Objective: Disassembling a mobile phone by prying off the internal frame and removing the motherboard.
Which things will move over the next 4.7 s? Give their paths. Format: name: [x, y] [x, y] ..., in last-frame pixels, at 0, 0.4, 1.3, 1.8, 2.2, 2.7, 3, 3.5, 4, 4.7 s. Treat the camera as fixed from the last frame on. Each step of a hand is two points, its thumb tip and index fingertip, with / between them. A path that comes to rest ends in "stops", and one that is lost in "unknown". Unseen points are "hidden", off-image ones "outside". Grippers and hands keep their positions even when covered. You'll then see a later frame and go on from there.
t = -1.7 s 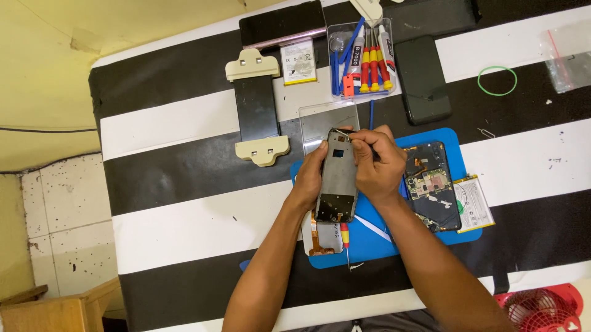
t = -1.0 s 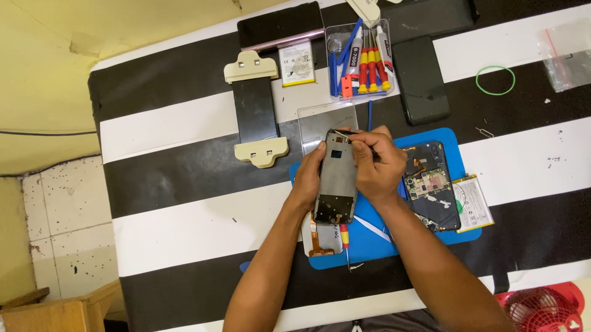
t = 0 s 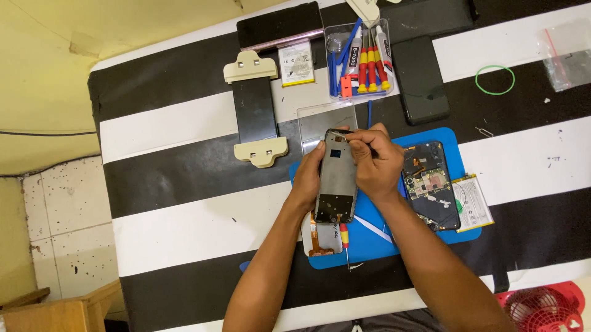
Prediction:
grey and black phone internal frame: [337, 176] [338, 177] [337, 177] [337, 177] [337, 177] [337, 177] [336, 177] [339, 179] [343, 193] [341, 190]
black-handled screwdriver: [362, 146] [364, 144] [356, 148] [358, 147] [358, 146] [358, 147] [359, 147] [384, 126] [368, 137] [393, 131]
left hand: [325, 140]/[343, 146] [328, 143]/[346, 149] [325, 143]/[338, 148] [323, 143]/[340, 148] [324, 142]/[342, 147] [323, 141]/[340, 148] [325, 140]/[342, 147] [334, 141]/[344, 145] [357, 162]/[366, 166] [351, 155]/[355, 160]
right hand: [355, 135]/[348, 138] [360, 134]/[351, 136] [353, 139]/[344, 142] [353, 140]/[346, 143] [354, 138]/[346, 141] [353, 140]/[345, 142] [354, 138]/[345, 140] [369, 130]/[355, 128] [351, 145]/[350, 153] [379, 124]/[375, 126]

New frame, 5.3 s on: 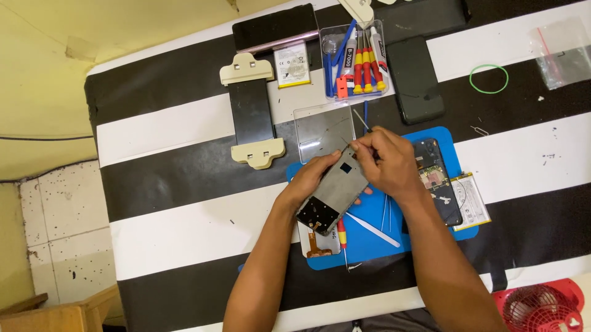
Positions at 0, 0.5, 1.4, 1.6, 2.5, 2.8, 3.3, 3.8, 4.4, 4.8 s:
black-handled screwdriver: [369, 132] [379, 137] [369, 128] [368, 130] [375, 128] [372, 127] [380, 122] [383, 122] [378, 125] [373, 126]
left hand: [340, 154]/[351, 160] [343, 153]/[351, 158] [353, 155]/[358, 163] [346, 151]/[352, 161] [338, 152]/[349, 157] [338, 152]/[350, 157] [344, 150]/[348, 158] stops
right hand: [356, 141]/[358, 148] [358, 141]/[357, 131] [358, 146]/[353, 146] [358, 141]/[357, 146] [352, 143]/[356, 142] [354, 136]/[356, 145] [366, 128]/[362, 141] [369, 127]/[367, 139] [366, 130]/[363, 143] [354, 140]/[353, 142]

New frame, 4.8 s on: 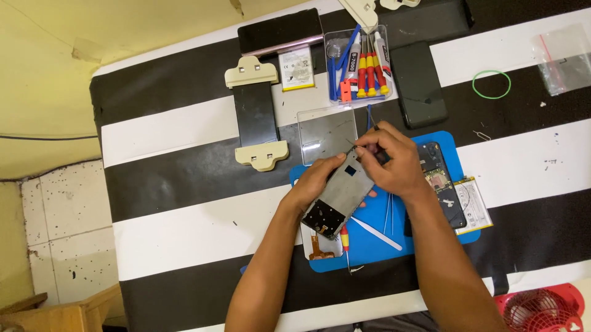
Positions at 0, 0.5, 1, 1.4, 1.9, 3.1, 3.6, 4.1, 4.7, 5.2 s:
black-handled screwdriver: [377, 130] [386, 130] [386, 125] [373, 128] [376, 137] [371, 143] [378, 137] [376, 139] [375, 138] [370, 144]
left hand: [347, 154]/[352, 162] [349, 154]/[349, 162] [347, 156]/[356, 164] [344, 155]/[355, 163] [347, 156]/[358, 164] [347, 152]/[355, 175] [347, 152]/[356, 172] [346, 152]/[358, 170] [345, 152]/[353, 164] [351, 151]/[354, 160]
right hand: [358, 144]/[357, 145] [373, 131]/[369, 144] [370, 133]/[371, 143] [360, 141]/[359, 150] [368, 137]/[363, 122] [363, 142]/[359, 146] [367, 139]/[364, 137] [366, 136]/[368, 138] [367, 134]/[368, 142] [357, 141]/[359, 149]

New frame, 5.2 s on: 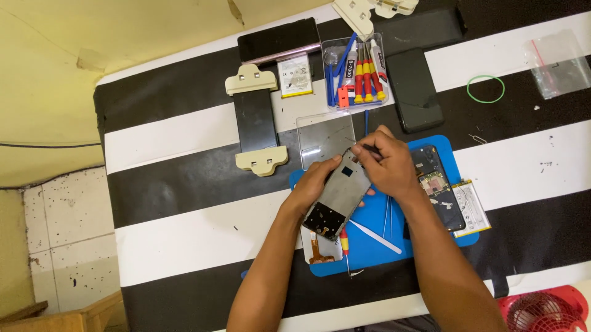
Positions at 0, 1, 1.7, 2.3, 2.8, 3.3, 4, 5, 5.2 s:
left hand: [350, 156]/[353, 165] [341, 157]/[354, 169] [338, 158]/[353, 168] [343, 158]/[355, 174] [345, 159]/[357, 177] [340, 159]/[355, 166] [338, 153]/[352, 144] [331, 153]/[343, 142] [333, 153]/[344, 143]
right hand: [355, 146]/[358, 154] [352, 149]/[360, 150] [356, 145]/[366, 152] [353, 146]/[360, 153] [347, 153]/[348, 155] [347, 152]/[351, 158] [360, 143]/[356, 144] [349, 140]/[340, 147] [353, 137]/[344, 142]

